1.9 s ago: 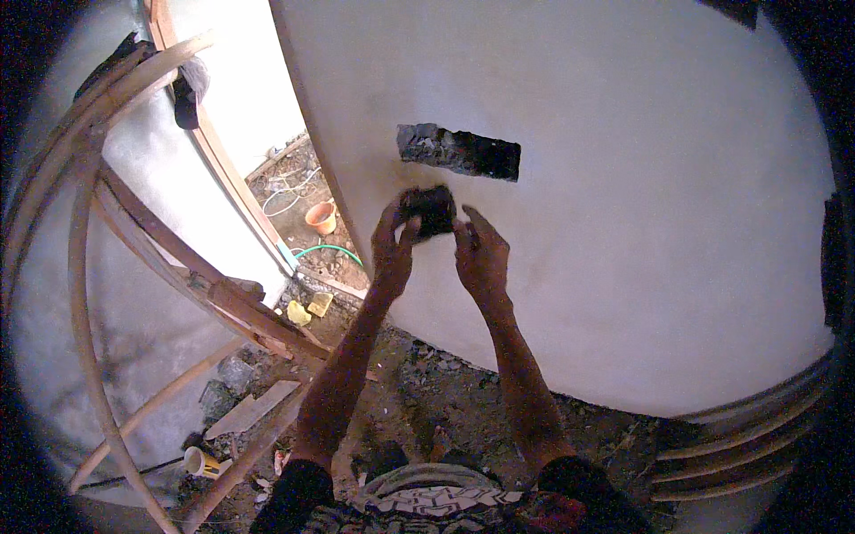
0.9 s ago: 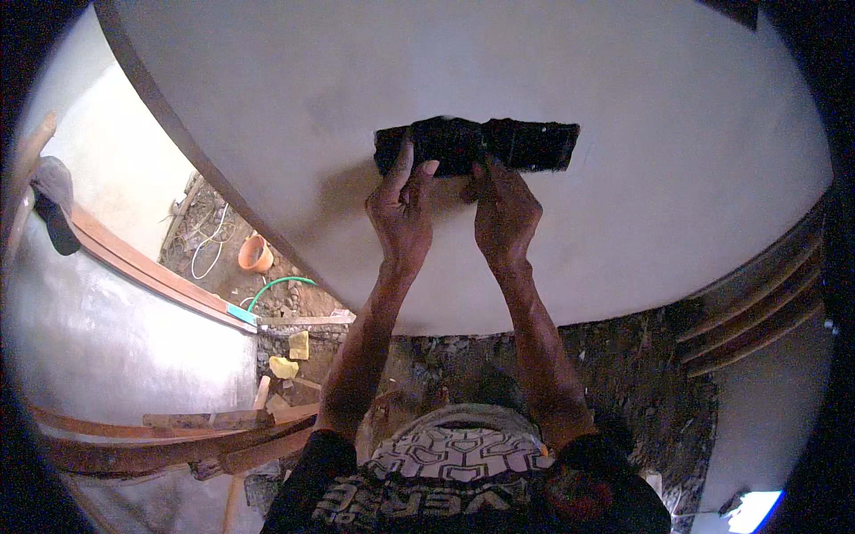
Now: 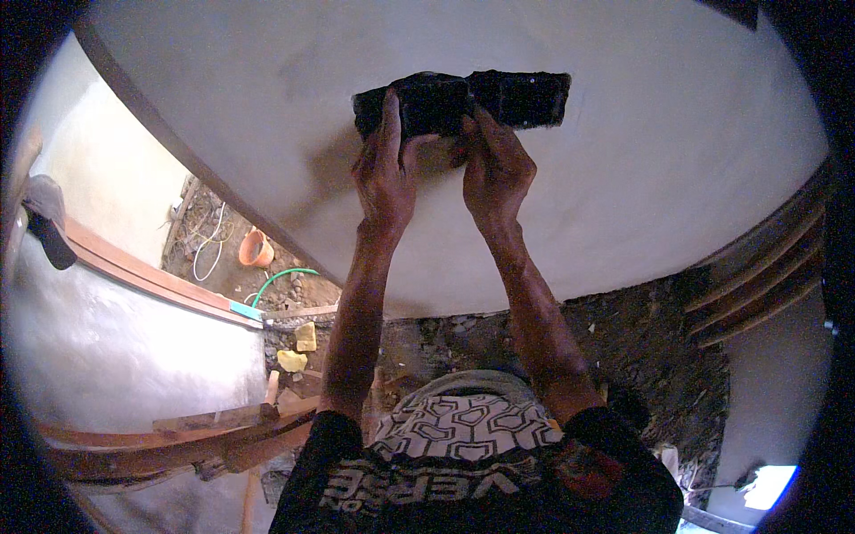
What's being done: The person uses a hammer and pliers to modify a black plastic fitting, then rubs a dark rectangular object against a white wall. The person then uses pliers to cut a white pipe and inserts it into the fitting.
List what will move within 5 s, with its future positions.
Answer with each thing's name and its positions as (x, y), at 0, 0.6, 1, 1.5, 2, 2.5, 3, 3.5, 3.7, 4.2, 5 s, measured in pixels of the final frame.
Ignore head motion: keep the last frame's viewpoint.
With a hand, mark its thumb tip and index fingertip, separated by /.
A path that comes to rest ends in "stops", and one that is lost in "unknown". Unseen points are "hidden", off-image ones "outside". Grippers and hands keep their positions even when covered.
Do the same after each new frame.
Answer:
left hand: (418, 135)/(389, 93) (420, 133)/(394, 84) (412, 133)/(394, 86) (410, 135)/(393, 86) (406, 139)/(392, 87) (414, 147)/(397, 105) (421, 143)/(395, 100) (412, 90)/(401, 85) (403, 83)/(411, 83) (394, 71)/(404, 68) (406, 87)/(403, 90)

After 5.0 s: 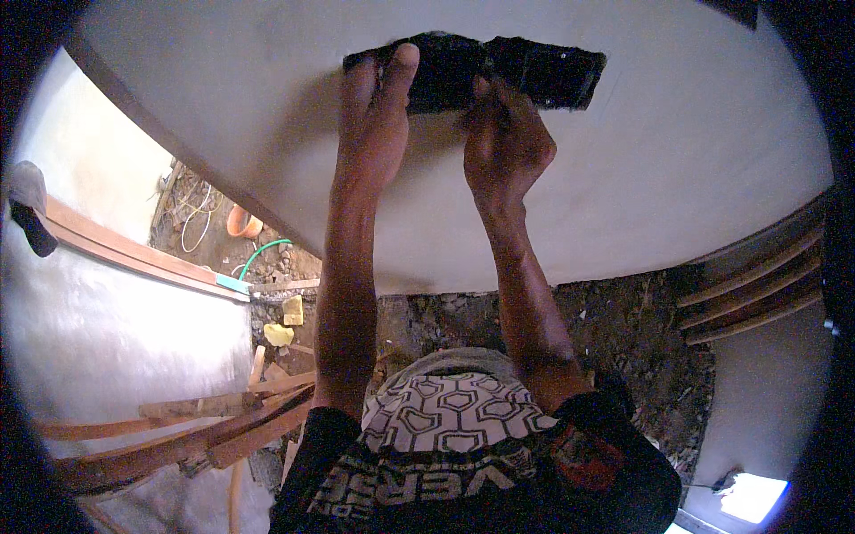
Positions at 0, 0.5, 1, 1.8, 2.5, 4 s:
black plastic electrical box: (445, 76) (450, 75) (452, 78) (440, 77) (449, 77) (464, 69)
left hand: (412, 50)/(408, 54) (427, 45)/(418, 56) (434, 49)/(415, 59) (422, 48)/(402, 54) (432, 46)/(407, 60) (430, 50)/(396, 31)
right hand: (482, 89)/(486, 81) (485, 87)/(487, 81) (485, 87)/(491, 77) (476, 105)/(482, 81) (480, 97)/(486, 82) (511, 92)/(580, 73)

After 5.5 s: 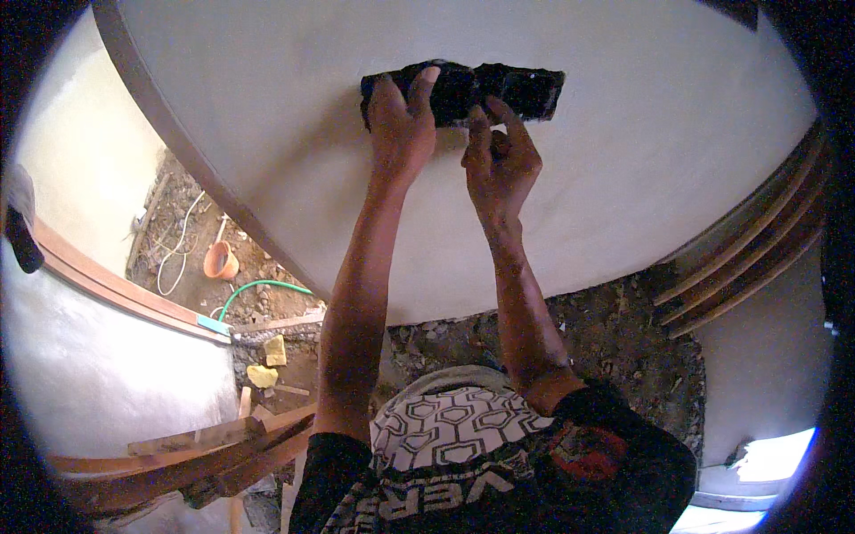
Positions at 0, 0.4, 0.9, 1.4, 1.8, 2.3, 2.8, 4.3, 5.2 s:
black plastic electrical box: (449, 95) (435, 98) (432, 97) (426, 99) (425, 97) (425, 98) (429, 98) (396, 120) (368, 145)
left hand: (434, 68)/(404, 84) (426, 71)/(393, 82) (423, 80)/(391, 81) (407, 103)/(390, 86) (407, 101)/(394, 84) (400, 116)/(383, 93) (407, 136)/(393, 95) (418, 140)/(359, 117) (405, 146)/(333, 150)
right hand: (476, 115)/(488, 105) (463, 99)/(466, 90) (460, 98)/(461, 93) (461, 100)/(458, 95) (461, 99)/(457, 99) (465, 96)/(456, 105) (467, 99)/(461, 106) (436, 145)/(431, 113) (541, 260)/(522, 247)

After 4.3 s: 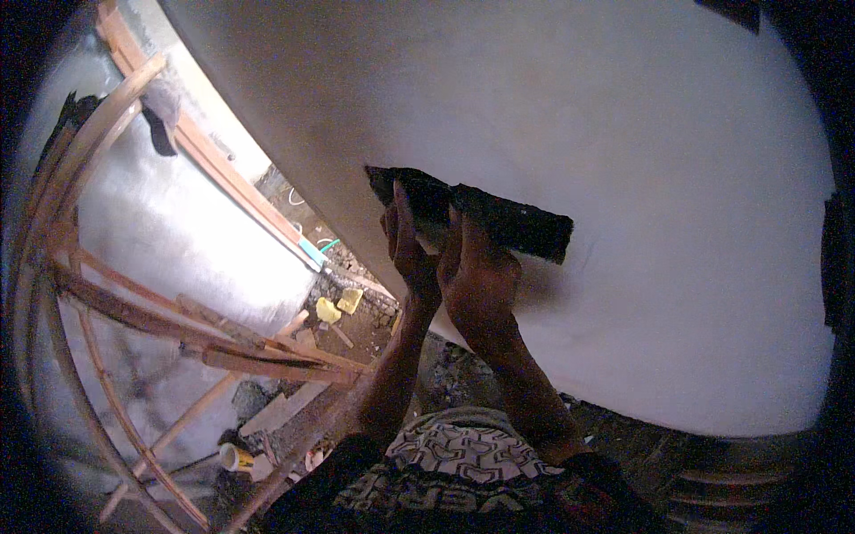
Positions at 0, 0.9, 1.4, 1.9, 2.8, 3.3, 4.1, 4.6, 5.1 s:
black plastic electrical box: (427, 200) (402, 211) (412, 204) (438, 205) (445, 197) (452, 191) (473, 198) (451, 197) (453, 186)
left hand: (454, 222)/(397, 186) (434, 224)/(374, 203) (446, 225)/(378, 190) (475, 223)/(401, 182) (487, 233)/(415, 175) (488, 224)/(421, 167) (497, 228)/(440, 173) (488, 225)/(421, 170) (489, 214)/(427, 161)
right hand: (452, 237)/(457, 206) (528, 384)/(522, 360) (531, 375)/(527, 360) (492, 354)/(491, 339) (502, 239)/(577, 243) (505, 224)/(575, 235) (523, 210)/(538, 206) (520, 205)/(532, 200) (514, 222)/(534, 214)

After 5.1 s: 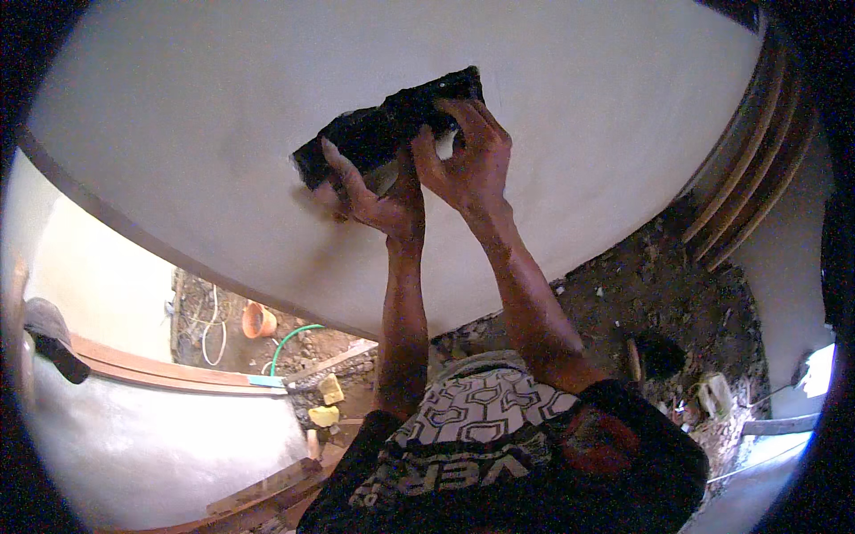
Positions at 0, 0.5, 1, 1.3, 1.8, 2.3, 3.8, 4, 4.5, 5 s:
black plastic electrical box: (363, 140) (366, 148) (370, 148) (375, 147) (376, 148) (380, 149) (518, 327) (542, 345) (612, 401) (641, 414)
black plastic electrical box: (445, 101) (447, 104) (451, 104) (455, 102) (455, 103) (456, 104) (548, 492) (563, 486) outside (636, 524)
left hand: (405, 139)/(329, 137) (407, 146)/(327, 143) (414, 151)/(330, 147) (414, 152)/(335, 150) (411, 154)/(335, 152) (411, 153)/(337, 149) (519, 346)/(510, 309) (537, 366)/(533, 333) (611, 415)/(608, 385) (638, 424)/(636, 400)
right hand: (430, 123)/(439, 105) (429, 138)/(436, 114) (415, 126)/(426, 117) (416, 115)/(428, 112) (421, 115)/(429, 118) (428, 118)/(440, 126) (550, 483)/(551, 486) (556, 484)/(555, 488) (579, 529)/(574, 533) (636, 519)/(631, 520)

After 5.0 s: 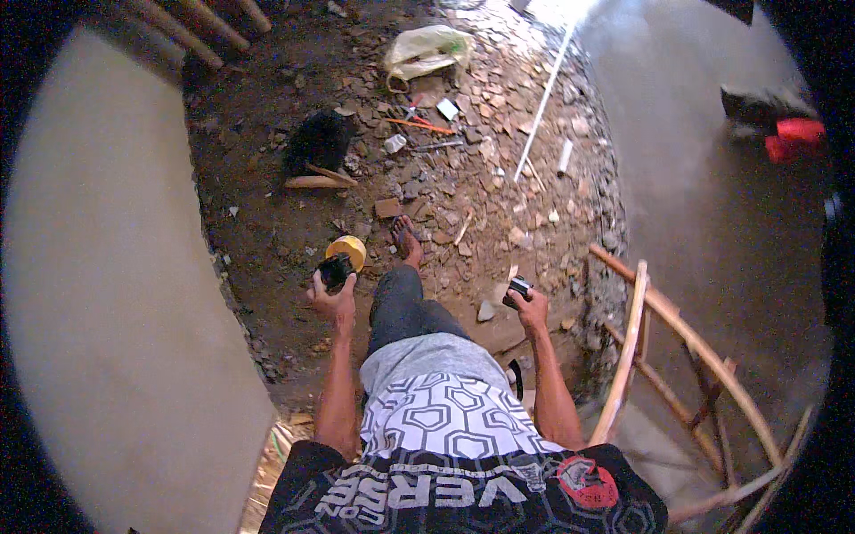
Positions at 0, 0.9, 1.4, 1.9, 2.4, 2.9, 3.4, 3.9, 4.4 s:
black plastic electrical box: (335, 272) (394, 181) (373, 182) (377, 176) stops
black plastic electrical box: (517, 292) (468, 135) (431, 144) (417, 154) (428, 163) (424, 169) (418, 168) (417, 164) (420, 158)
long metal chisel: (438, 146) (438, 146) (438, 146) (438, 146) (438, 146) (438, 146) (431, 142) (454, 122) (443, 139)
left hand: (350, 276)/(317, 271) (407, 181)/(381, 189) (383, 176)/(365, 189) (403, 171)/(387, 177) (424, 165)/(421, 159) (421, 170)/(417, 164) (410, 170)/(414, 160) (411, 167)/(412, 158) (431, 157)/(416, 155)
right hand: (509, 290)/(511, 290) (466, 135)/(464, 139) (432, 143)/(432, 147) (418, 153)/(417, 156) (430, 162)/(430, 166) (438, 147)/(435, 141) (442, 145)/(435, 139) (461, 117)/(456, 110) (447, 143)/(450, 136)

